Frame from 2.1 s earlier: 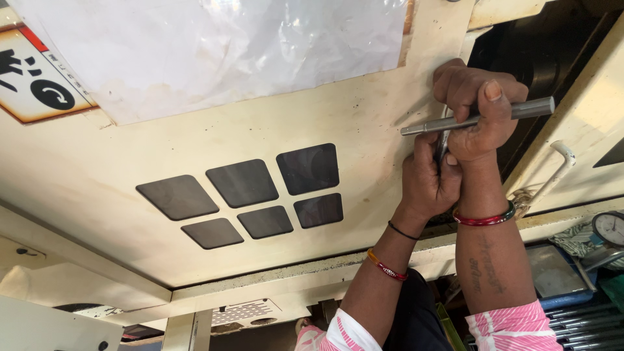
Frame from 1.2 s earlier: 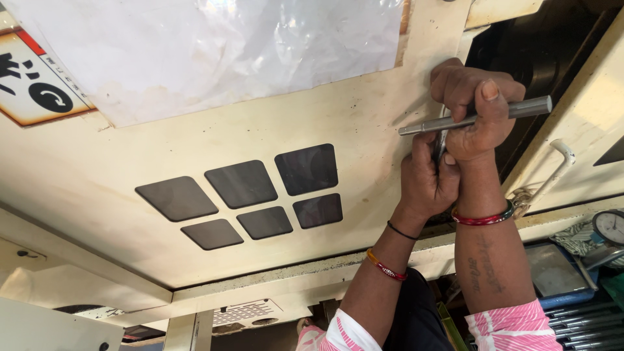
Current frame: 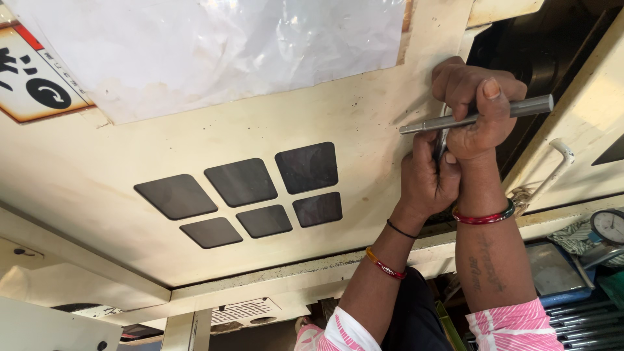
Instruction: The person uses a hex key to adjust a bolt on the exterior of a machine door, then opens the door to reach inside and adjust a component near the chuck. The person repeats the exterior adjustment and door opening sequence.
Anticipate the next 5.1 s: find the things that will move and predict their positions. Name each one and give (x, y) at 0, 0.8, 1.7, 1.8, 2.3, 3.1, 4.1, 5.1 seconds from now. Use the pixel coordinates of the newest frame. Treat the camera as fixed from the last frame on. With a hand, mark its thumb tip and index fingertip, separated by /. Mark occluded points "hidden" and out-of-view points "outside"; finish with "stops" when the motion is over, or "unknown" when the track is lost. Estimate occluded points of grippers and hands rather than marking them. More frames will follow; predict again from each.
cream sliding machine door with six windows: (256, 136) (256, 135) (256, 137) (257, 137) (243, 132) (103, 153) (35, 153) (46, 153)
stepped steel shaft: (477, 117) (479, 116) (482, 116) (485, 116) (558, 121) (297, 150) (277, 125) (248, 116)
stepped steel shaft: hidden hidden hidden hidden hidden (235, 121) (262, 100) (236, 138)
left hand: (454, 152)/(439, 124) (454, 151)/(439, 124) (453, 151)/(439, 125) (450, 150)/(444, 132) (431, 157)/(430, 146) (209, 191)/(196, 182) (133, 202)/(122, 196) (137, 200)/(128, 196)
right hand: (489, 83)/(461, 117) (492, 84)/(461, 117) (493, 84)/(462, 117) (493, 85)/(462, 118) (508, 86)/(459, 125) (305, 137)/(307, 136) (301, 112)/(312, 111) (266, 125)/(274, 118)

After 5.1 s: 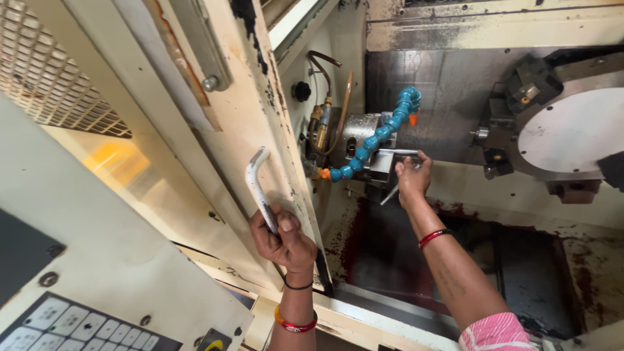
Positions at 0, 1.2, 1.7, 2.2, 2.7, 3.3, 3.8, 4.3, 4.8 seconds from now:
cream sliding machine door with six windows: (232, 156) (228, 162) (237, 175) (261, 190) (333, 187) (395, 200) (417, 204) (431, 206) (430, 207)
stepped steel shaft: (400, 152) (379, 161) (379, 161) hidden hidden hidden hidden hidden hidden
stepped steel shaft: (394, 190) (394, 224) outside outside hidden hidden outside outside outside
left hand: (282, 220)/(274, 209) (279, 219)/(272, 211) (283, 215)/(288, 212) (369, 240)/(369, 240) (558, 288)/(536, 294) outside outside outside outside
right hand: (407, 157)/(418, 151) (396, 171)/(406, 157) outside/(271, 348) outside outside outside/(492, 347) outside outside outside

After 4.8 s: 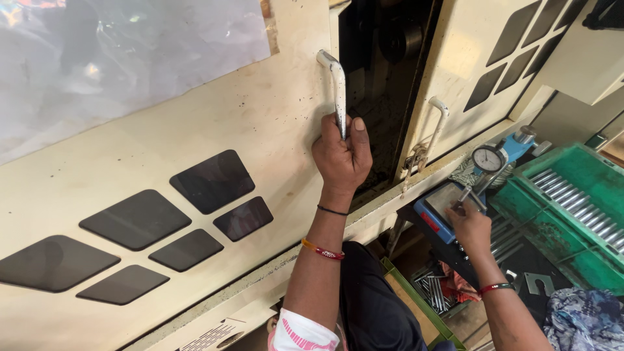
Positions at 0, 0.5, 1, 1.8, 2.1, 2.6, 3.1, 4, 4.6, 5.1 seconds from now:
cream sliding machine door with six windows: (151, 147) (153, 147) (154, 149) (154, 149) (155, 148) (154, 147) (156, 145) (152, 146) (149, 150) (140, 158)
stepped steel shaft: (462, 200) (463, 197) (465, 194) (466, 193) (466, 193) (527, 181) (604, 211) hidden hidden hidden
right hand: (448, 210)/(458, 207) (448, 207)/(456, 203) (452, 202)/(460, 197) (452, 200)/(459, 195) (453, 201)/(460, 195) (498, 184)/(524, 182) (568, 209)/(593, 228) (499, 225)/(509, 222) (500, 216)/(508, 228) (528, 142)/(478, 183)

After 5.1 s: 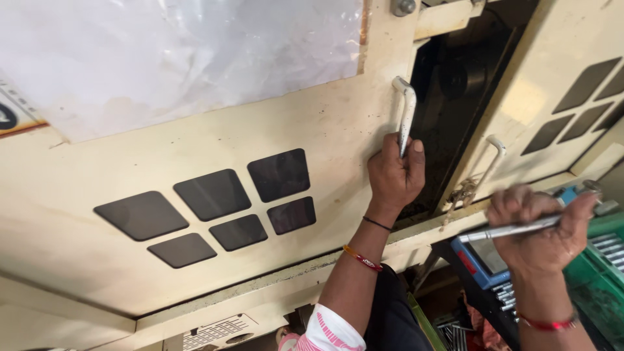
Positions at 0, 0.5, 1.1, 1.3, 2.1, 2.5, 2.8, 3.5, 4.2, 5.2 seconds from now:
stepped steel shaft: (522, 227) (408, 107) (414, 111) stops
left hand: (419, 141)/(410, 145) (414, 142)/(403, 134) (411, 141)/(399, 125) (412, 142)/(399, 125) (412, 145)/(401, 130) (413, 144)/(402, 128) (414, 144)/(403, 128) (413, 144)/(402, 127) stops
right hand: (599, 196)/(537, 227) (446, 84)/(383, 102) (451, 83)/(400, 109) (447, 83)/(399, 110) (443, 81)/(400, 111) (441, 82)/(400, 110) (442, 83)/(401, 109) (440, 83)/(402, 109) (439, 81)/(402, 111) (440, 84)/(408, 109)

